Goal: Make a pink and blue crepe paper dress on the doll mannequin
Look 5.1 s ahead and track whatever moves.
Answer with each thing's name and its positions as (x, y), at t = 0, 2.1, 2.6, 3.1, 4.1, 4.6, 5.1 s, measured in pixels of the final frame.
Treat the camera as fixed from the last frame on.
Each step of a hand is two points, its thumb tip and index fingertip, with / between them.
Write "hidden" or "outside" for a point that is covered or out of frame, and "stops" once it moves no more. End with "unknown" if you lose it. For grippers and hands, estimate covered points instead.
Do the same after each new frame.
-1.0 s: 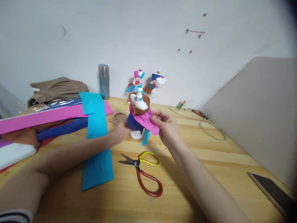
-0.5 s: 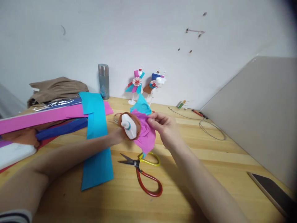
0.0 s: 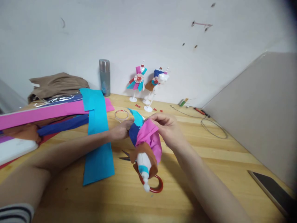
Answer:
doll mannequin in brown, pink and blue paper dress: (145, 144) (148, 108) (143, 111) (145, 109) (143, 109) (144, 112) (145, 112)
right hand: (145, 121)/(146, 125) (162, 113)/(157, 111) (146, 120)/(142, 120) (150, 117)/(145, 117) (145, 120)/(139, 117) (151, 113)/(150, 110) (144, 109)/(143, 104)

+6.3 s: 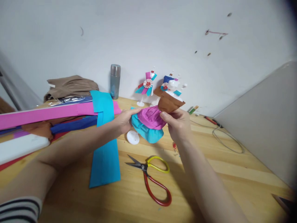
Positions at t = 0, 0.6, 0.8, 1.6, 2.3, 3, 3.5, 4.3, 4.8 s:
doll mannequin in brown, pink and blue paper dress: (155, 115) (161, 115) (162, 114) (165, 114) (165, 114) (166, 113) (164, 114) (149, 121) (142, 119)
left hand: (145, 107)/(150, 109) (147, 118)/(147, 117) (140, 112)/(143, 107) (148, 123)/(148, 126) (142, 116)/(154, 106) (141, 118)/(142, 120) (136, 110)/(141, 106) (151, 118)/(153, 110) (146, 112)/(146, 108)
right hand: (158, 112)/(159, 110) (164, 108)/(165, 107) (165, 107)/(166, 107) (167, 105)/(172, 113) (171, 105)/(171, 106) (174, 102)/(177, 113) (166, 106)/(168, 107) (146, 120)/(148, 118) (165, 114)/(160, 111)

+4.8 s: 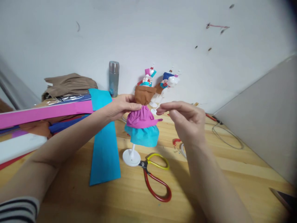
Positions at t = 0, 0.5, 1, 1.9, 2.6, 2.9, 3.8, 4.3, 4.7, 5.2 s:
doll mannequin in brown, pink and blue paper dress: (141, 116) (136, 114) (136, 111) (131, 113) (131, 114) (131, 105) (132, 105) (132, 106) (131, 103) (132, 101)
left hand: (145, 109)/(146, 105) (145, 104)/(142, 104) (143, 100)/(141, 103) (140, 103)/(136, 105) (140, 103)/(138, 104) (133, 92)/(130, 95) (136, 89)/(132, 92) (136, 91)/(131, 95) (134, 88)/(131, 92) (131, 87)/(131, 88)
right hand: (164, 110)/(160, 108) (148, 122)/(143, 121) (155, 115)/(150, 120) (142, 121)/(140, 123) (141, 121)/(139, 127) (137, 128)/(138, 134) (143, 118)/(147, 121) (138, 122)/(145, 123) (143, 118)/(146, 121) (149, 115)/(147, 121)

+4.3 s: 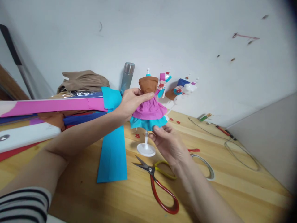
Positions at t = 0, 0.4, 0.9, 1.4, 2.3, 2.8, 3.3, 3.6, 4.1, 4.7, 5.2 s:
doll mannequin in brown, pink and blue paper dress: (148, 108) (148, 105) (149, 103) (147, 110) (142, 113) (139, 119) (147, 120) (149, 121) (148, 108) (151, 114) (152, 112)
left hand: (154, 93)/(148, 97) (152, 91)/(149, 94) (150, 89)/(149, 90) (142, 99)/(146, 95) (134, 95)/(135, 101) (130, 104)/(130, 104) (144, 109)/(146, 107) (149, 110)/(153, 105) (149, 95)/(149, 99) (152, 101)/(155, 104) (151, 100)/(157, 103)
right hand: (154, 126)/(160, 128) (160, 122)/(161, 125) (169, 120)/(163, 126) (166, 120)/(162, 125) (153, 137)/(151, 141) (153, 130)/(154, 135) (153, 126)/(157, 131) (154, 126)/(157, 130) (166, 119)/(163, 127) (161, 123)/(161, 132) (164, 122)/(160, 124)

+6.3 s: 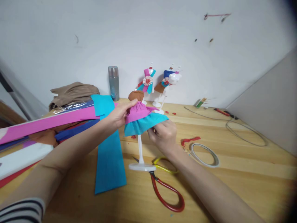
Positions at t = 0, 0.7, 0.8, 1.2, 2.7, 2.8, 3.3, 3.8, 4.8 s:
doll mannequin in brown, pink and blue paper dress: (138, 113) (140, 112) (144, 109) (153, 103) (149, 100) (149, 100) (149, 98) (154, 98) (150, 99)
left hand: (138, 100)/(140, 103) (139, 98)/(138, 103) (137, 96)/(137, 95) (140, 109)/(142, 107) (135, 104)/(141, 98) (136, 104)/(141, 100) (136, 108)/(139, 107) (142, 116)/(143, 113) (140, 109)/(139, 106)
right hand: (150, 123)/(150, 132) (134, 129)/(136, 117) (135, 125)/(138, 112) (141, 121)/(145, 110) (147, 123)/(150, 117) (146, 123)/(150, 117) (149, 122)/(154, 115) (147, 119)/(153, 112) (142, 120)/(147, 117)

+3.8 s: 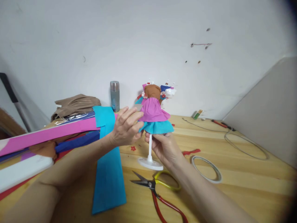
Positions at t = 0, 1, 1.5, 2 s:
left hand: (142, 128)/(143, 126) (140, 123)/(139, 120) (147, 129)/(147, 124) (144, 130)/(147, 132)
right hand: (147, 132)/(152, 125) (142, 133)/(147, 130) (141, 133)/(146, 126) (140, 134)/(144, 131)

